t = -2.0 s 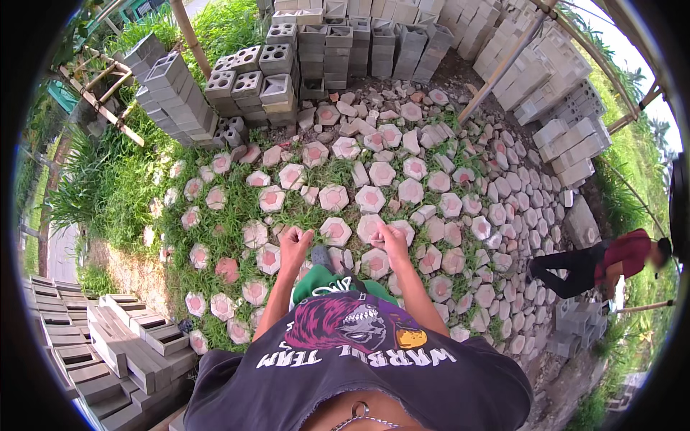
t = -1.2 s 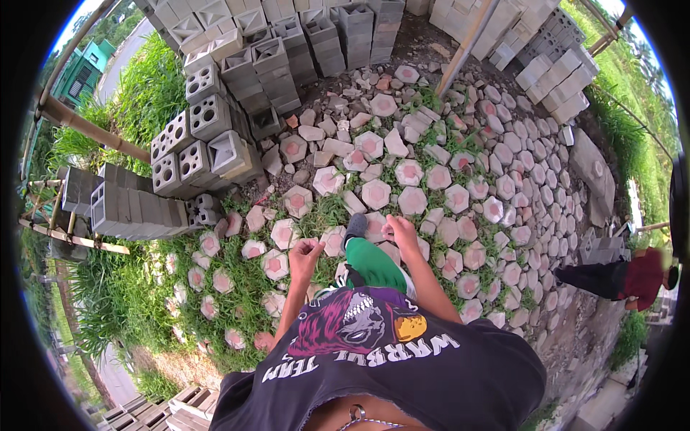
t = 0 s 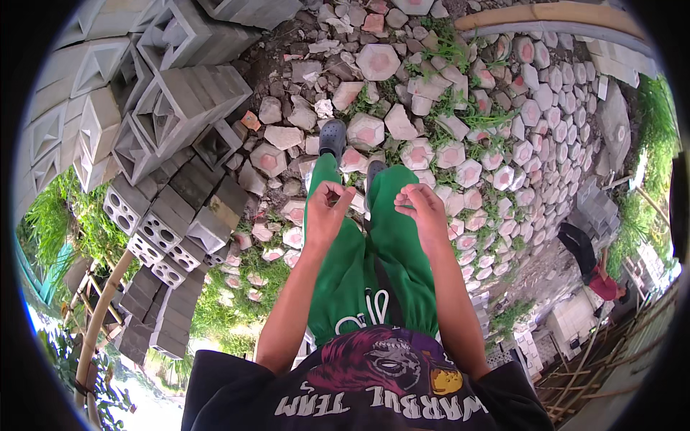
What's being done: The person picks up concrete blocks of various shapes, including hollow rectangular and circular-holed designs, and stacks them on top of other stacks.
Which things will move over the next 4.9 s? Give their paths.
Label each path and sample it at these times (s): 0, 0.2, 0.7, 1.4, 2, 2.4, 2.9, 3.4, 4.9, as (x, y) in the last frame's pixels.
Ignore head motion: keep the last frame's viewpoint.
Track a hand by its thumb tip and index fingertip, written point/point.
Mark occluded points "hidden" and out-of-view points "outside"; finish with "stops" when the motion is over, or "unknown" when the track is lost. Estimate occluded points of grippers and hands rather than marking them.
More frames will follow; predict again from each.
gray square concrete block with slanted checker pattern: outside outside outside outside (390, 64) (359, 187) (311, 295) (272, 360) (267, 373)
left hand: (351, 191)/(343, 196) (349, 116)/(345, 130) outside outside (353, 111)/(370, 102) (354, 240)/(362, 203) (345, 332)/(332, 311) (309, 378)/(294, 361) (293, 382)/(284, 371)
right hand: (412, 188)/(406, 193) (428, 114)/(421, 118) outside outside (414, 40)/(413, 34) (369, 151)/(352, 128) (262, 281)/(274, 267) (235, 367)/(248, 353) (248, 380)/(256, 370)

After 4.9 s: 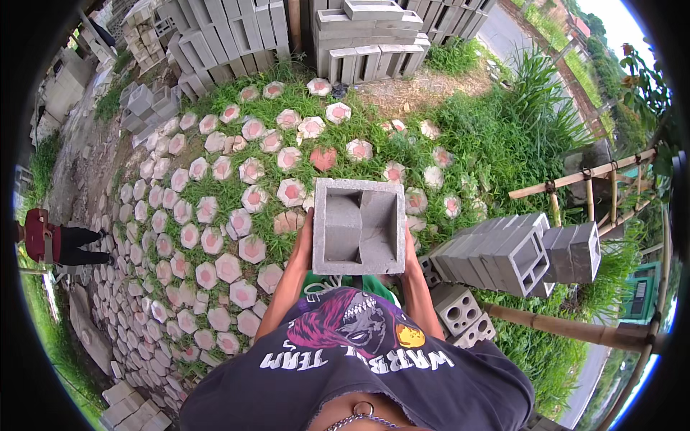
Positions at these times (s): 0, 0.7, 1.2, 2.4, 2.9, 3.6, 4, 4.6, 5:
gray square concrete block with slanted checker pattern: (359, 227) (335, 135) (319, 95) (243, 41) (204, 48) (174, 53) (158, 60) (129, 80) (111, 91)
left hand: (310, 209)/(329, 212) (291, 121)/(309, 131) (280, 89)/(296, 97) (210, 50)/(225, 51) (178, 60)/(191, 61) (156, 72)/(167, 67) (142, 77)/(153, 75) (116, 98)/(126, 96) (102, 108)/(110, 104)
right hand: (405, 218)/(386, 216) (375, 125)/(363, 130) (351, 78)/(342, 89) (259, 24)/(256, 39) (215, 29)/(214, 43) (178, 36)/(180, 49) (161, 43)/(164, 55) (130, 65)/(131, 77) (109, 76)/(113, 87)

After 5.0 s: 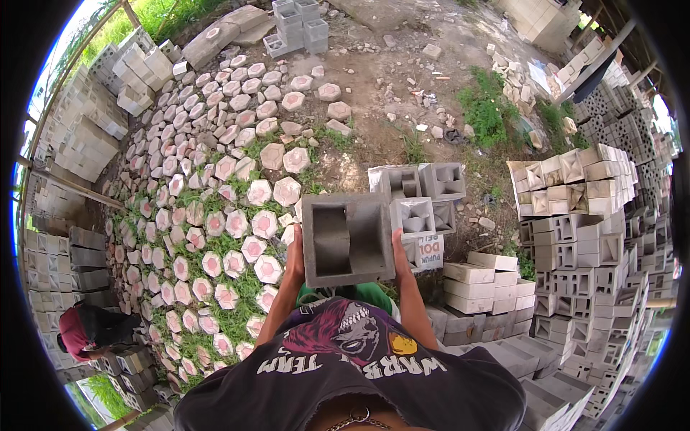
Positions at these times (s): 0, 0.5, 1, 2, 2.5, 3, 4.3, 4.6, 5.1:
gray square concrete block with slanted checker pattern: (347, 239) (340, 136) (371, 117) (426, 141) (408, 162) (416, 167) (412, 169) (413, 169) (419, 172)
left hand: (290, 227)/(318, 233) (300, 126)/(321, 141) (349, 100)/(364, 121) (408, 127)/(404, 146) (387, 148)/(382, 164) (403, 153)/(395, 167) (396, 158)/(392, 170) (407, 156)/(402, 168) (416, 161)/(408, 174)
right hand: (399, 228)/(376, 231) (378, 161)/(367, 167) (383, 152)/(376, 156) (407, 165)/(397, 165) (390, 182)/(380, 189) (404, 185)/(397, 197) (394, 187)/(391, 201) (384, 178)/(371, 186) (391, 188)/(386, 187)

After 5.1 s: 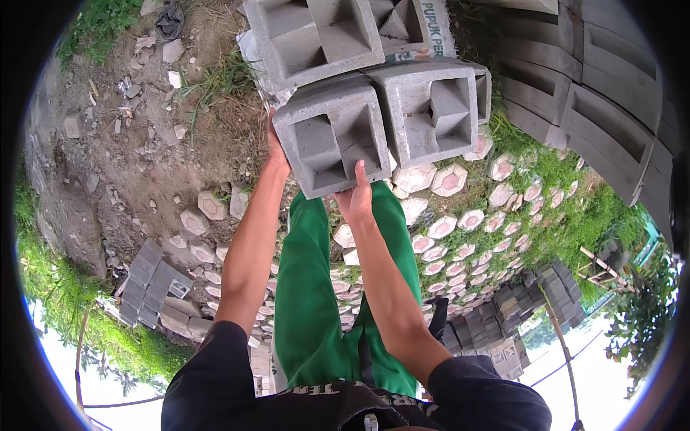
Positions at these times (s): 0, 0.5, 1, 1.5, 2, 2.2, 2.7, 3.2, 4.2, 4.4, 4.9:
gray square concrete block with slanted checker pattern: (332, 140) (341, 136) (344, 137) (339, 137) (341, 135) (348, 141) (385, 180) hidden hidden hidden hidden
left hand: (268, 108)/(301, 107) (279, 102)/(312, 103) (297, 121)/(297, 116) (306, 133)/(301, 122) (299, 128)/(298, 121) (312, 146)/(302, 139) (419, 262)/(406, 267) (545, 272)/(516, 277) (557, 309)/(549, 305) (551, 308)/(545, 303) (546, 320)/(538, 316)
right hand: (363, 162)/(349, 156) (371, 155)/(360, 153) (476, 122)/(484, 115) (453, 93)/(454, 83) (443, 84)/(460, 81) (438, 128)/(472, 119) (431, 287)/(424, 281) (495, 315)/(487, 310) (522, 328)/(517, 321) (522, 323)/(520, 317) (517, 330)/(516, 326)

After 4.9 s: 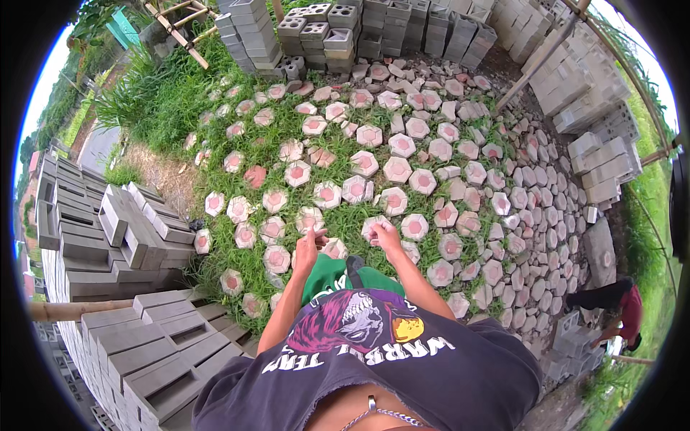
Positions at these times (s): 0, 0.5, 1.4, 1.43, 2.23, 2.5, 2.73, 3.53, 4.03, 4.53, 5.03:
light gray square concrete block with triangular pattern: (339, 40) (339, 40) (339, 40) (339, 40) (339, 40) (339, 40) (336, 44) (341, 45) (343, 37) (294, 37) (265, 63)
left hand: (310, 228)/(324, 231) (322, 130)/(319, 147) (304, 59)/(304, 67) (304, 57)/(305, 65) (321, 45)/(315, 52) (328, 46)/(316, 53) (327, 46)/(322, 52) (336, 50)/(330, 56) (318, 46)/(329, 55) (285, 58)/(288, 57) (281, 81)/(276, 88)
right hand: (371, 224)/(369, 228) (370, 150)/(370, 164) (352, 53)/(350, 59) (352, 49)/(351, 55) (359, 44)/(361, 49) (350, 43)/(354, 50) (341, 34)/(353, 42) (350, 45)/(355, 46) (353, 30)/(352, 34) (287, 28)/(285, 34) (235, 66)/(247, 77)

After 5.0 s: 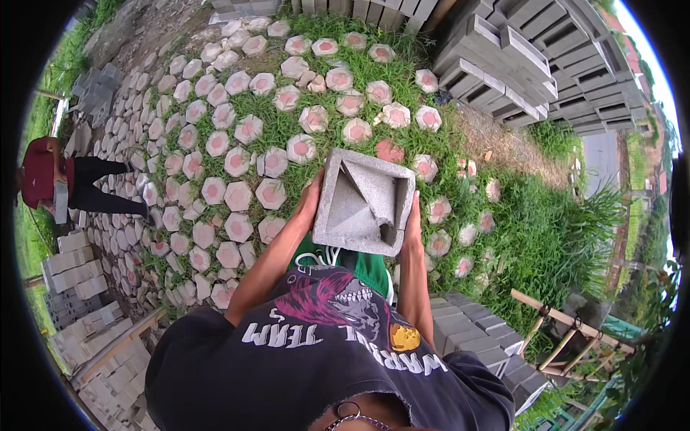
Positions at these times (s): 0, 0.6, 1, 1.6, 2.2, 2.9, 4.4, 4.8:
light gray square concrete block with triangular pattern: (363, 203) (319, 103) (293, 38) outside outside outside outside outside
left hand: (320, 171)/(336, 176) (279, 103)/(299, 114) (266, 50)/(283, 57) (236, 15)/(254, 18) outside outside outside outside
right hand: (420, 191)/(394, 186) (371, 80)/(356, 92) (333, 25)/(330, 38) outside/(291, 5) outside outside outside outside

